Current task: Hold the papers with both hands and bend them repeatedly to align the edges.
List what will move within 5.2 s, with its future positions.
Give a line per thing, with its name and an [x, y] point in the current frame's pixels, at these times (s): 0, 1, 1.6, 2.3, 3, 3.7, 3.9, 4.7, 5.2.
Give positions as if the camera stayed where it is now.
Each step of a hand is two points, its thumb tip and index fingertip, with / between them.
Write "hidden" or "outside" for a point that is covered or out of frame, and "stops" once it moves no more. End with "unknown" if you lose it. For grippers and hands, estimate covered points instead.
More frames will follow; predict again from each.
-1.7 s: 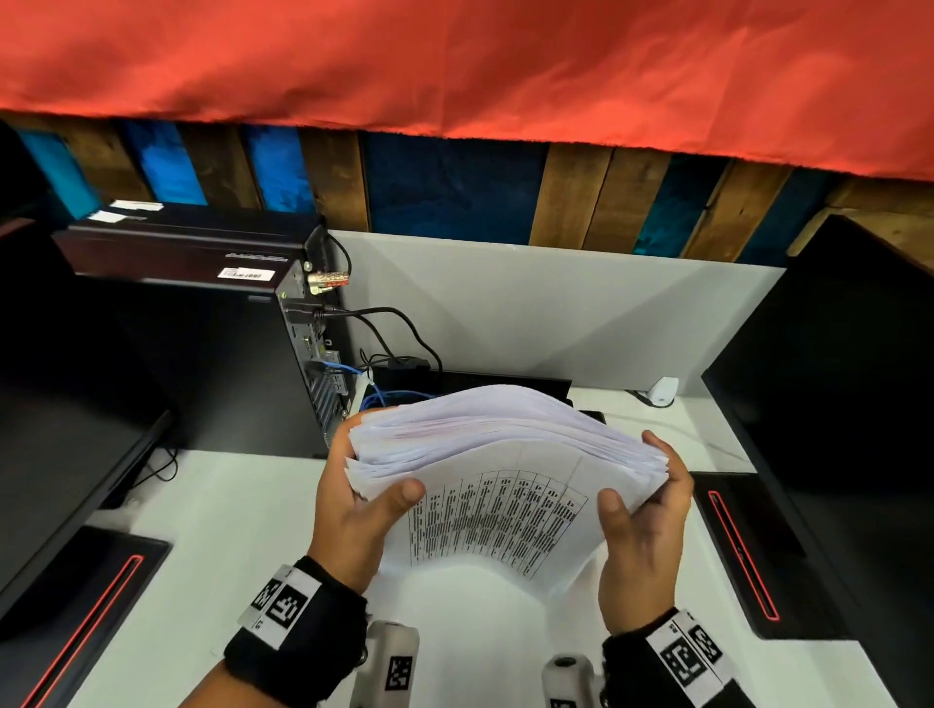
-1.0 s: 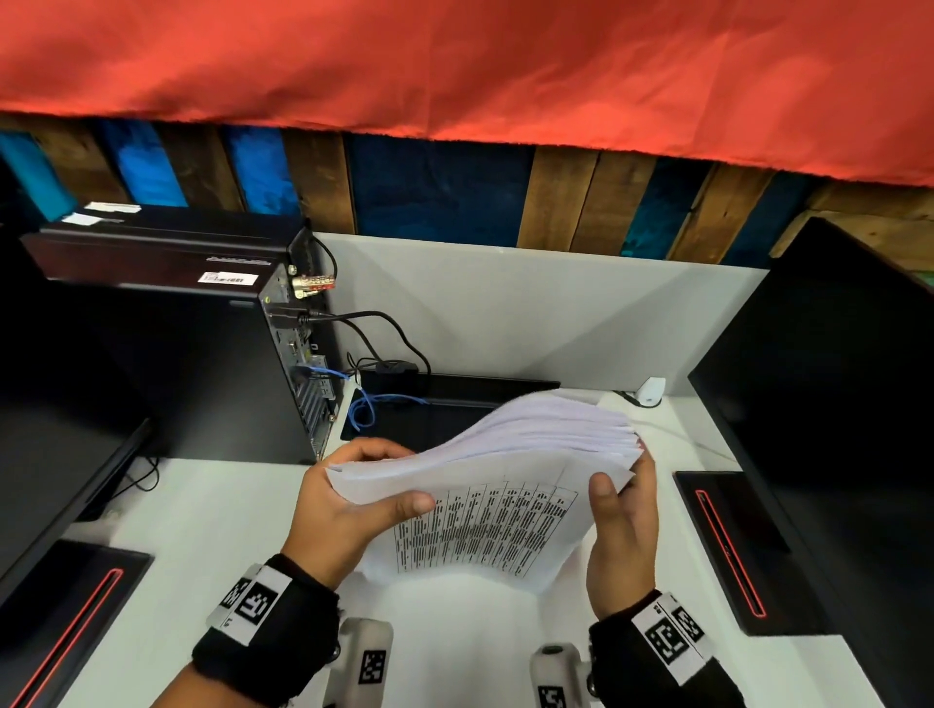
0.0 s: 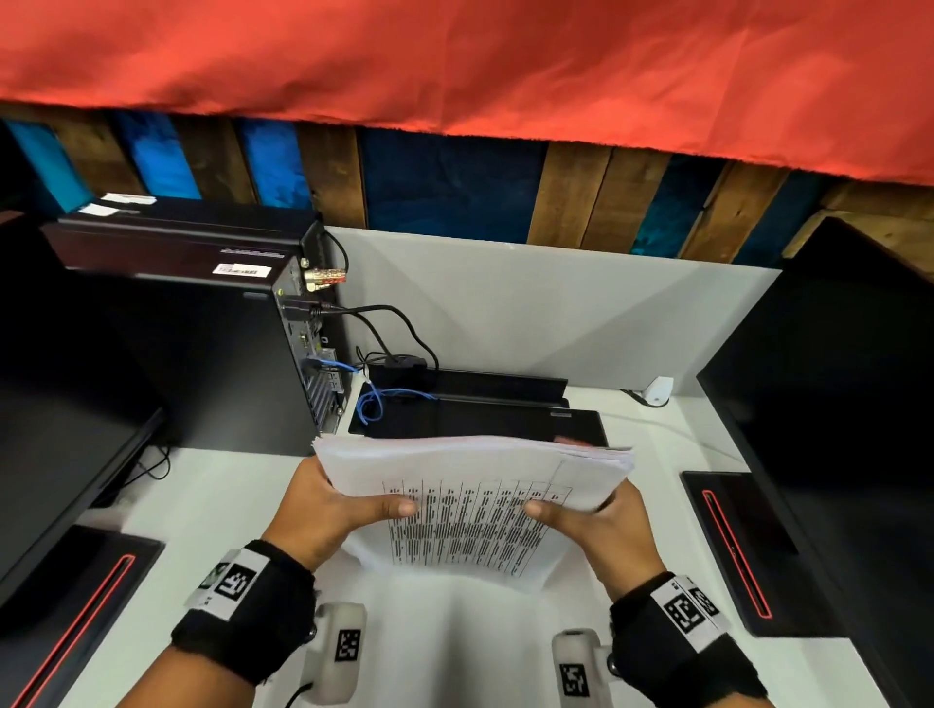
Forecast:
stack of printed white papers: [470, 504] [492, 477] [513, 488] [508, 477] [507, 467] [511, 462] [514, 464] stops
left hand: [412, 521]/[402, 460] [455, 488]/[404, 422] [473, 493]/[420, 382] [418, 364]/[406, 341] [477, 463]/[427, 393] [474, 452]/[417, 381] [469, 449]/[435, 387] [437, 366]/[424, 343] [458, 478]/[449, 432]
right hand: [526, 517]/[553, 448] [531, 510]/[548, 469] [552, 508]/[560, 467] [549, 488]/[561, 453] [551, 484]/[564, 450] [559, 483]/[565, 449] [559, 482]/[568, 450] [553, 489]/[567, 457] [554, 482]/[569, 446]

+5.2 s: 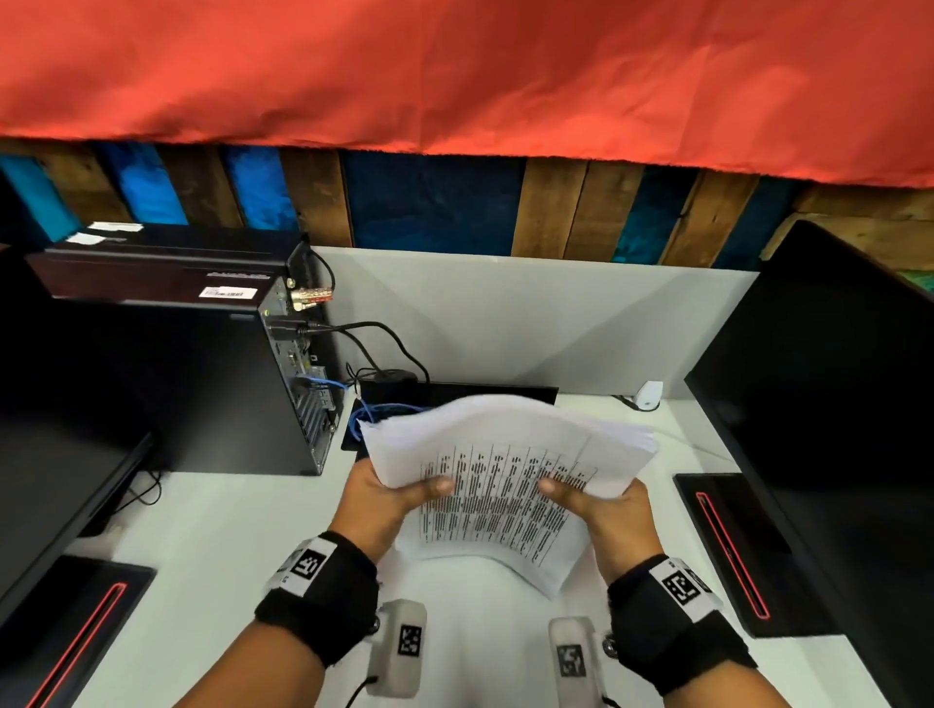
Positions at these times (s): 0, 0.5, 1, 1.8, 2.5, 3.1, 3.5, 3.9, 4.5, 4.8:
stack of printed white papers: [501, 480] [478, 495] [474, 498] [478, 489] [489, 483] [478, 487] [483, 487] [475, 497] [484, 490] [485, 485]
left hand: [447, 490]/[437, 444] [435, 451]/[406, 402] [385, 402]/[384, 395] [426, 462]/[388, 402] [457, 496]/[391, 397] [437, 454]/[407, 407] [446, 449]/[405, 426] [385, 406]/[389, 406] [443, 469]/[403, 432] [448, 479]/[408, 439]
right hand: [542, 490]/[556, 453] [550, 457]/[625, 387] [530, 472]/[566, 415] [563, 461]/[609, 410] [535, 463]/[573, 426] [529, 488]/[546, 454] [537, 466]/[608, 385] [526, 465]/[578, 417] [552, 462]/[604, 409] [546, 459]/[588, 407]

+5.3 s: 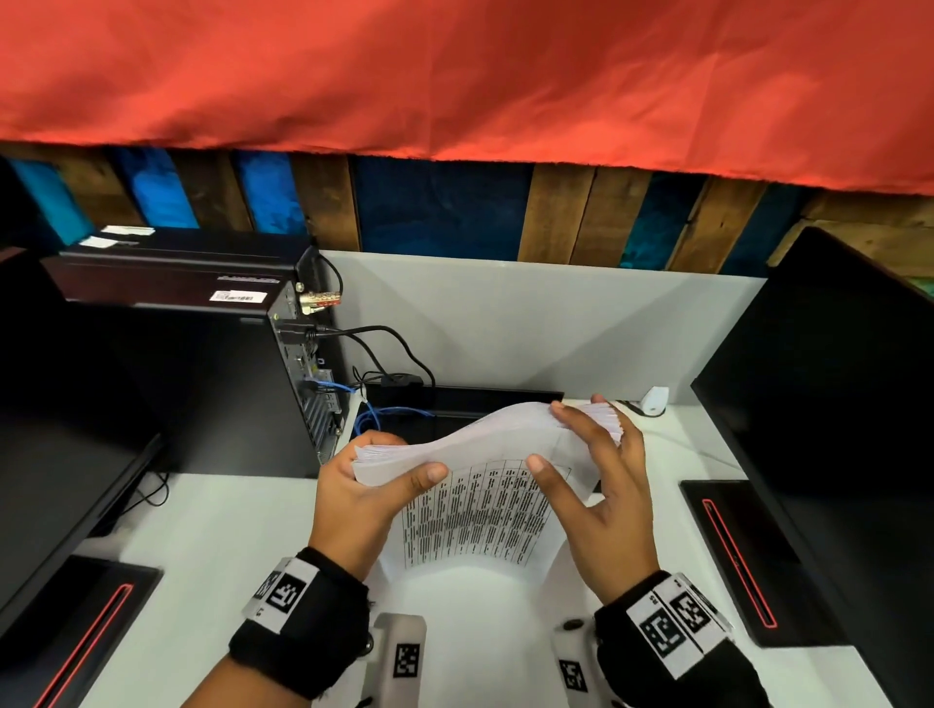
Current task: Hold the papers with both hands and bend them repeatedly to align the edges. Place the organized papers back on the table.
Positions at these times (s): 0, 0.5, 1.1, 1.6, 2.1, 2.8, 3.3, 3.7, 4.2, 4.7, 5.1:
stack of printed white papers: [480, 493] [478, 492] [501, 493] [501, 498] [495, 474] [471, 510] [470, 507] [470, 526] [476, 532] [470, 544] [471, 539]
left hand: [446, 481]/[411, 450] [394, 412]/[392, 406] [464, 453]/[430, 364] [407, 462]/[408, 456] [383, 488]/[381, 466] [386, 577]/[380, 565] [381, 538]/[375, 521] [368, 489]/[361, 498] [384, 519]/[363, 501] [391, 553]/[378, 522] [389, 545]/[384, 518]
right hand: [531, 463]/[552, 409] [542, 460]/[586, 398] [549, 452]/[545, 424] [589, 482]/[613, 440] [583, 516]/[594, 501] [557, 566]/[566, 567] [560, 545]/[567, 534] [577, 524]/[618, 473] [593, 530]/[587, 493] [558, 541]/[555, 470] [529, 549]/[511, 483]

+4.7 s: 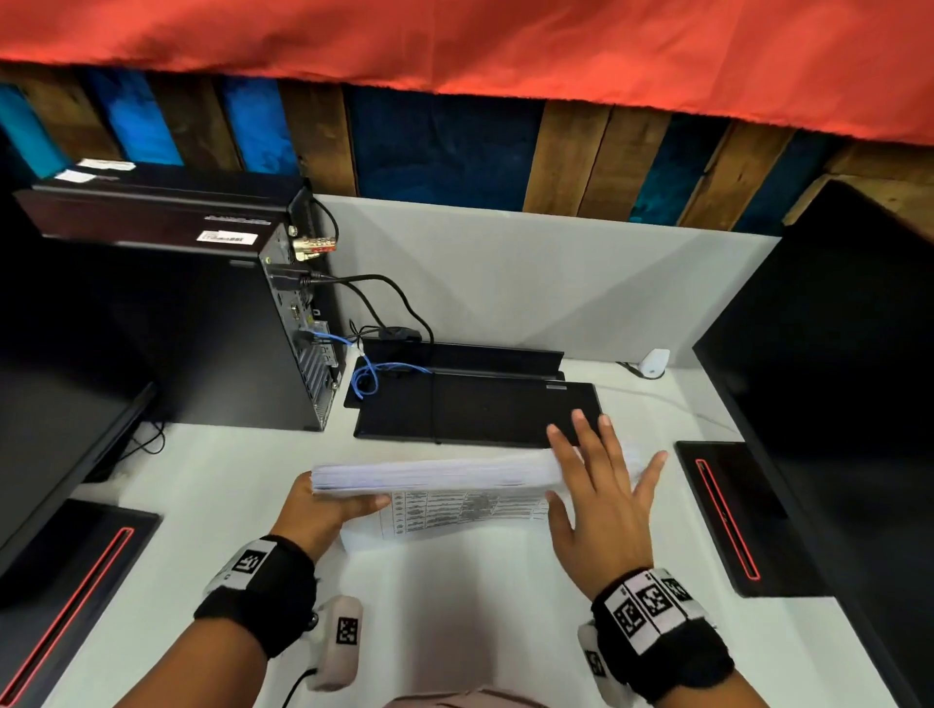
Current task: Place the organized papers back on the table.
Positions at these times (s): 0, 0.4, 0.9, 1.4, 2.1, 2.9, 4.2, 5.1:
stack of printed white papers: [467, 495] [468, 490] [477, 492] [483, 466] [478, 461] [473, 484] [464, 481] [464, 479]
left hand: [388, 502]/[376, 473] [386, 495]/[382, 469] [383, 485]/[381, 462] [399, 482]/[394, 467] [397, 521]/[389, 506] [351, 436]/[354, 450] [333, 429]/[335, 425] [361, 486]/[357, 465]
right hand: [554, 493]/[555, 425] [526, 500]/[509, 436] [568, 488]/[580, 449] [553, 509]/[569, 499] [549, 520]/[561, 514] [573, 485]/[569, 459] [576, 486]/[557, 456] [567, 488]/[577, 445]

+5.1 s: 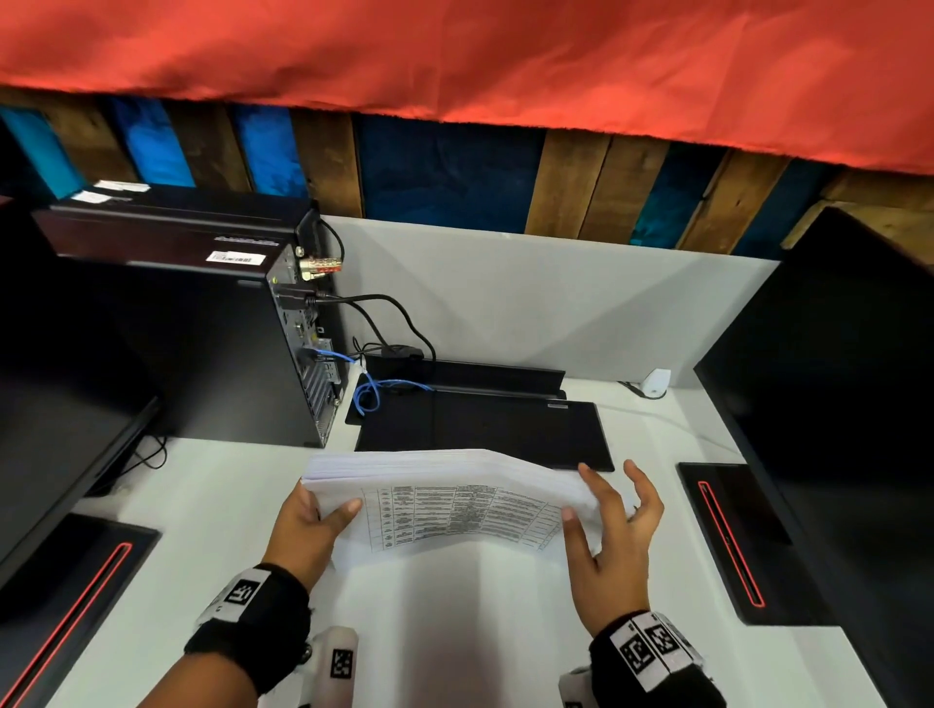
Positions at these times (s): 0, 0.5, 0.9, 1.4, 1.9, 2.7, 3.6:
stack of printed white papers: [464, 499] [468, 496] [470, 503] [484, 471] [479, 493] [478, 498] [641, 608]
left hand: [360, 505]/[357, 483] [354, 516]/[336, 514] [356, 508]/[319, 510] [366, 497]/[355, 507] [366, 516]/[365, 496] [374, 491]/[342, 455] [580, 598]/[569, 597]
right hand: [567, 510]/[577, 467] [566, 512]/[574, 487] [572, 519]/[576, 498] [574, 512]/[583, 492] [566, 514]/[594, 488] [554, 456]/[538, 448] [689, 588]/[704, 592]

